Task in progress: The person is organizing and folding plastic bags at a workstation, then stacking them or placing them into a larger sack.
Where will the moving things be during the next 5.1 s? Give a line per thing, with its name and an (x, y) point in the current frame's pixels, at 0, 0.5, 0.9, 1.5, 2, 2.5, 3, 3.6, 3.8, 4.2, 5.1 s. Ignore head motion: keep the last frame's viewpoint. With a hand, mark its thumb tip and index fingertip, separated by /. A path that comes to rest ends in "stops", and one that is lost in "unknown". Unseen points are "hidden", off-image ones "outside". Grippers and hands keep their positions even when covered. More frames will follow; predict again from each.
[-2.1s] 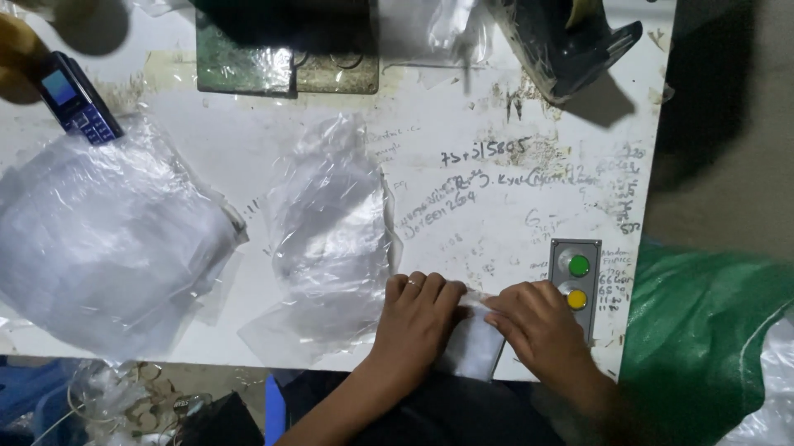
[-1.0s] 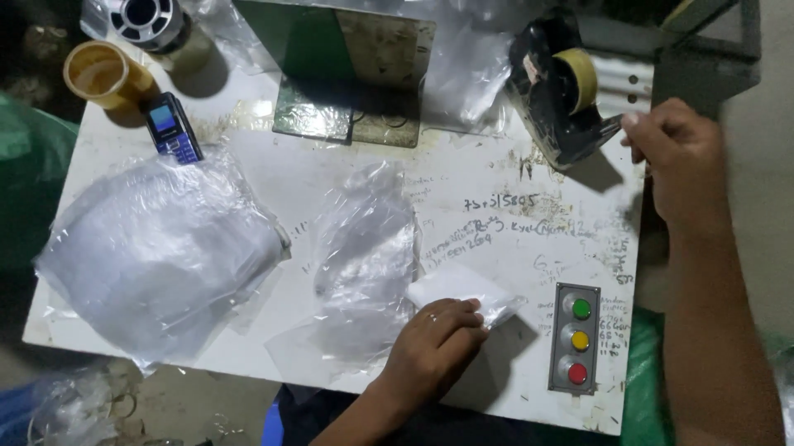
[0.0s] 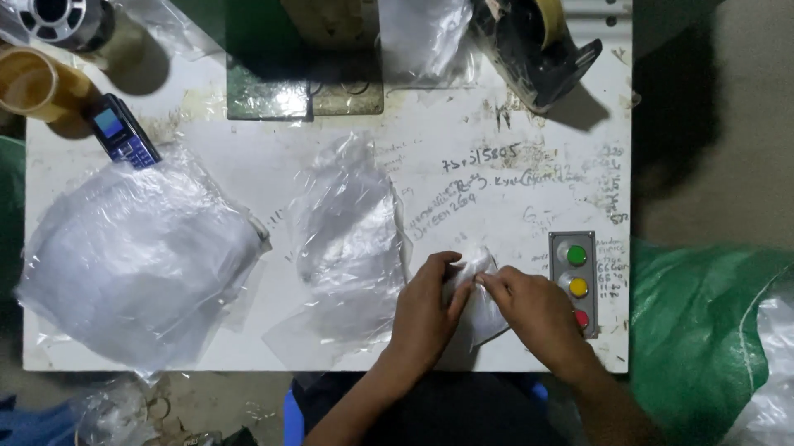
folded bundle of clear plastic bags: (474, 304) (679, 285) hidden hidden hidden hidden hidden hidden hidden hidden hidden
bundle of clear plastic bags: (350, 238) (350, 238) (350, 238) (358, 256) (453, 405) (430, 377) (427, 368) (419, 310) (461, 280) (453, 290) (360, 320)
small clear plastic bag: (295, 339) (295, 339) (352, 334) (457, 322) (417, 327) (417, 327) hidden hidden hidden hidden hidden
left hand: (473, 280)/(459, 260) (416, 306)/(412, 300) (336, 329)/(331, 321) (354, 237)/(324, 230) (413, 424)/(402, 412) (395, 364)/(410, 369) (401, 355)/(373, 327) (383, 327)/(390, 292) (256, 300)/(257, 304) (184, 295)/(176, 294) (285, 369)/(275, 378)
right hand: (485, 275)/(497, 298) (574, 299)/(584, 281) (510, 305)/(519, 282) (479, 301)/(472, 298) (470, 393)/(450, 351) (448, 362)/(437, 331) (439, 354)/(422, 341) (426, 320)/(421, 294) (435, 298)/(444, 276) (431, 303)/(447, 270) (361, 340)/(364, 323)

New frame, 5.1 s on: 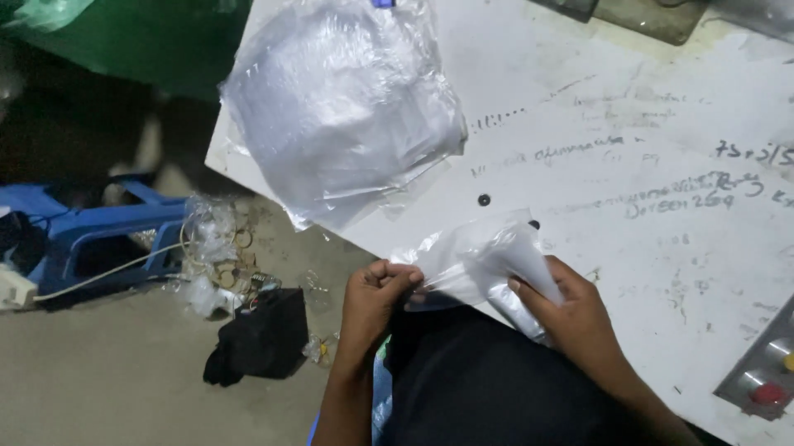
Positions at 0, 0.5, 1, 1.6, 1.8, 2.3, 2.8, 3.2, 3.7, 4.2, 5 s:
bundle of clear plastic bags: (511, 266) (610, 308) (599, 296) (571, 250) (549, 234) (649, 260) (608, 263) (584, 312) (578, 308) (570, 309) (585, 262)
single clear plastic bag: (432, 270) (361, 224) (564, 269) (557, 229) (544, 221) (651, 258) (608, 263) (584, 312) (578, 308) (570, 309) (585, 262)
left hand: (421, 276)/(409, 279) (346, 229)/(341, 242) (555, 234)/(553, 259) (576, 259)/(555, 251) (547, 250)/(535, 248) (625, 280)/(641, 252) (598, 244)/(625, 212) (585, 288)/(588, 271) (566, 277)/(577, 264) (577, 268)/(564, 261) (577, 288)/(570, 294)
right hand: (513, 288)/(515, 273) (591, 317)/(597, 285) (596, 303)/(610, 290) (587, 273)/(618, 241) (592, 294)/(585, 279) (666, 272)/(670, 255) (580, 292)/(633, 252) (594, 311)/(627, 268) (580, 309)/(621, 264) (587, 291)/(589, 281) outside

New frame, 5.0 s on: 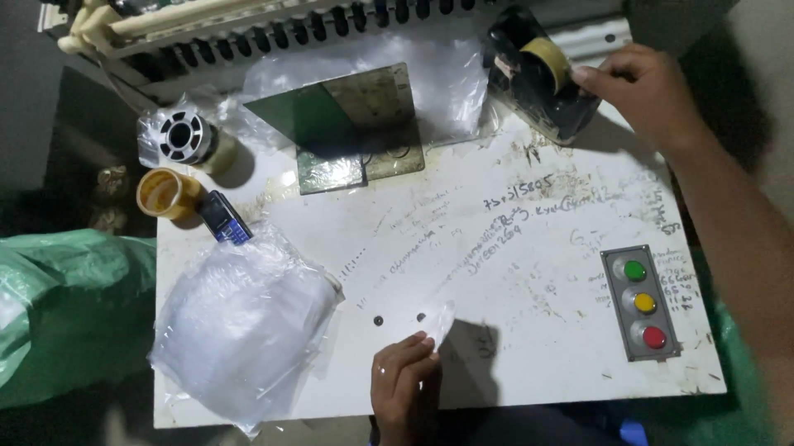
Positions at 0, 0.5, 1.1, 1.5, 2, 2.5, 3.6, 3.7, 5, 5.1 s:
bundle of clear plastic bags: (432, 332) (462, 329) (506, 349) (488, 351) (687, 287) hidden hidden hidden hidden hidden
single clear plastic bag: (432, 332) (462, 329) (506, 349) (488, 351) (687, 287) hidden hidden hidden hidden hidden
bundle of clear plastic bags: hidden hidden hidden hidden hidden hidden hidden hidden (576, 287) (540, 352)
left hand: (438, 353)/(436, 360) (492, 357)/(489, 359) (485, 336)/(481, 340) (475, 336)/(458, 318) (488, 352)/(481, 329) (495, 324)/(487, 313) (252, 159)/(271, 164) (237, 141)/(269, 157) (414, 298)/(365, 268) (450, 350)/(399, 316)
right hand: (584, 77)/(595, 94) (563, 261)/(563, 281) (498, 325)/(509, 350) (489, 334)/(514, 343) (691, 309)/(705, 294) outside (518, 132)/(523, 123) (508, 107)/(510, 105) (608, 325)/(607, 287) (587, 397)/(571, 375)

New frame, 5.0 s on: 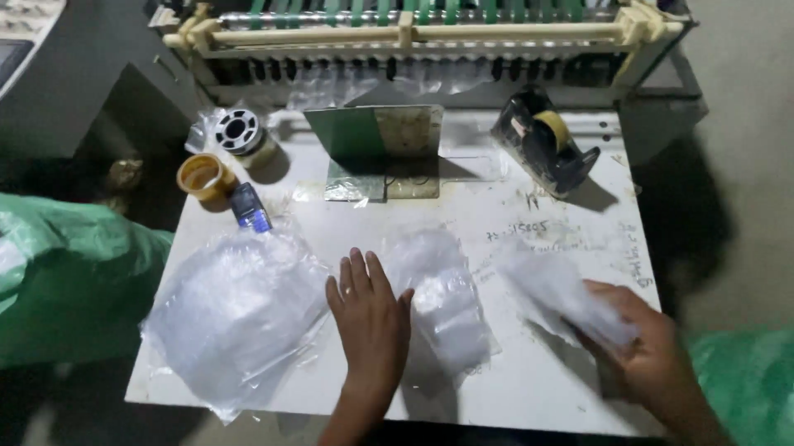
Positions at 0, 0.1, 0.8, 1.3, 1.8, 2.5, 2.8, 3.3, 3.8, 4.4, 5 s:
bundle of clear plastic bags: (564, 297) (527, 346) (477, 396) (501, 426) (514, 413) (516, 399) (441, 403) (392, 392) (477, 394) (457, 406) (444, 382)
single clear plastic bag: hidden hidden hidden hidden hidden (306, 342) (332, 389) (317, 411) (235, 432) (401, 416) (414, 366)
left hand: (418, 287)/(380, 251) (446, 336)/(408, 291) (441, 435)/(410, 392) (414, 408)/(411, 403) (273, 303)/(268, 307) (282, 347)/(293, 346) (327, 400)/(336, 395) (300, 431)/(304, 430) (225, 440)/(229, 444) (384, 392)/(389, 409) (450, 385)/(437, 382)
right hand: (589, 332)/(591, 301) (565, 389)/(553, 368) (497, 423)/(501, 404) (489, 433)/(490, 408) (508, 413)/(514, 382) (507, 411)/(507, 383) (442, 420)/(446, 388) (385, 394)/(389, 382) (476, 416)/(479, 383) (451, 426)/(457, 408) (466, 421)/(469, 426)

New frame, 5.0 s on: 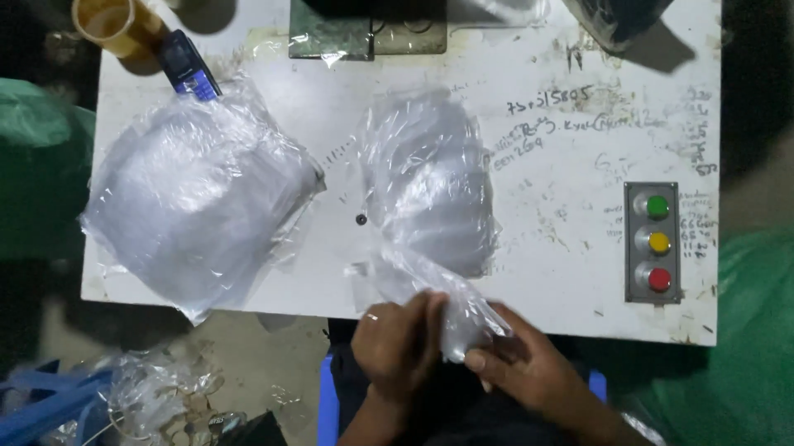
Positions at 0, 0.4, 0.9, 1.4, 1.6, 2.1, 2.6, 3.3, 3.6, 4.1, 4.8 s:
bundle of clear plastic bags: (447, 304) (571, 270) (559, 244) (555, 254) (561, 293) (552, 306) (557, 200) (550, 206) (536, 200) (645, 195) (626, 182)
single clear plastic bag: (409, 287) (571, 270) (559, 244) (555, 254) (561, 293) (552, 306) (557, 200) (550, 206) (536, 200) (645, 195) (626, 182)
left hand: (455, 308)/(438, 306) (551, 304)/(554, 286) (575, 293)/(560, 231) (546, 240)/(547, 234) (573, 262)/(552, 248) (540, 252)/(534, 252) (575, 229)/(569, 237) (587, 227)/(581, 236) (589, 215)/(586, 224) (528, 216)/(527, 211) (438, 183)/(399, 186)
right hand: (474, 346)/(477, 349) (640, 280)/(609, 274) (573, 269)/(589, 252) (560, 319)/(566, 276) (572, 299)/(591, 230) (571, 274)/(565, 248) outside (697, 59)/(689, 86) (603, 218)/(602, 244) (637, 206)/(667, 187) (449, 199)/(479, 159)

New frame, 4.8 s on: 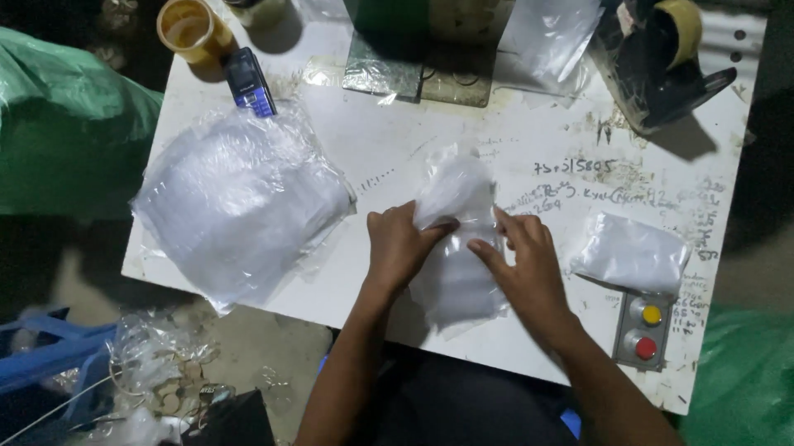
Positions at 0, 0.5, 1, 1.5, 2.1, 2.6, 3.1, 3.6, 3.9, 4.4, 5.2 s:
bundle of clear plastic bags: (457, 238) (479, 366) (472, 351) (461, 294) (523, 296) (529, 304) (512, 306) (450, 317) (511, 307) (491, 315) (463, 279)
single clear plastic bag: hidden hidden hidden hidden hidden (280, 239) (254, 266) (404, 275) (430, 262) (451, 260) (468, 274)
left hand: (459, 228)/(423, 222) (447, 361)/(446, 381) (456, 374)/(425, 358) (458, 298)/(463, 293) (257, 236)/(251, 238) (273, 243)/(275, 244) (234, 283)/(237, 282) (403, 291)/(430, 287) (435, 280)/(424, 285) (455, 281)/(459, 279) (544, 330)/(525, 320)
right hand: (467, 248)/(499, 213) (524, 350)/(522, 331) (508, 376)/(480, 347) (479, 336)/(476, 293) (501, 302)/(503, 285) (506, 304)/(524, 278) (490, 311)/(504, 284) (452, 329)/(453, 301) (498, 315)/(505, 282) (487, 321)/(494, 296) (496, 329)/(493, 330)

